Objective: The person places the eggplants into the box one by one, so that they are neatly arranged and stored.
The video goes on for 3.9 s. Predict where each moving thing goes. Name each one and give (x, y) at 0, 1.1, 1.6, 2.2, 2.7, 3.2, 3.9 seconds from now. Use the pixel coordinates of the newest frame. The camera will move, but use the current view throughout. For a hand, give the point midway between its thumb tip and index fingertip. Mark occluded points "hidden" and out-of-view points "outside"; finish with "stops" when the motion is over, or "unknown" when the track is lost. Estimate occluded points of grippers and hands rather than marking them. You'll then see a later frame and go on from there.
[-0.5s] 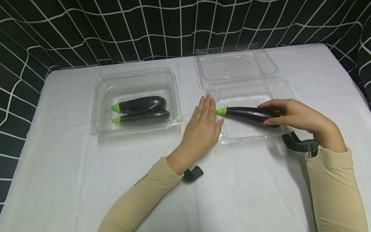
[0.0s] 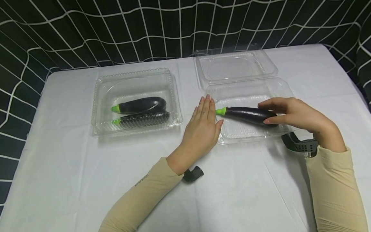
right hand: (262, 114) (292, 82) (286, 76) (277, 80) (276, 77) (274, 77) (272, 74)

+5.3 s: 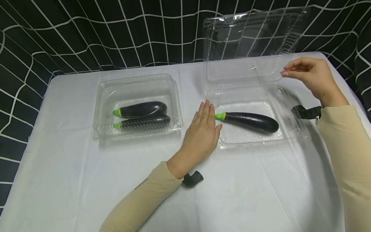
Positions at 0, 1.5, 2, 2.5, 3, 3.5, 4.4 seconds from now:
clear plastic clamshell box: (253, 92) (263, 108) (264, 112) (259, 113) (259, 113) (255, 110) (251, 108)
left hand: (221, 116) (222, 116) (219, 115) (217, 130) (227, 145) (224, 140) (220, 136)

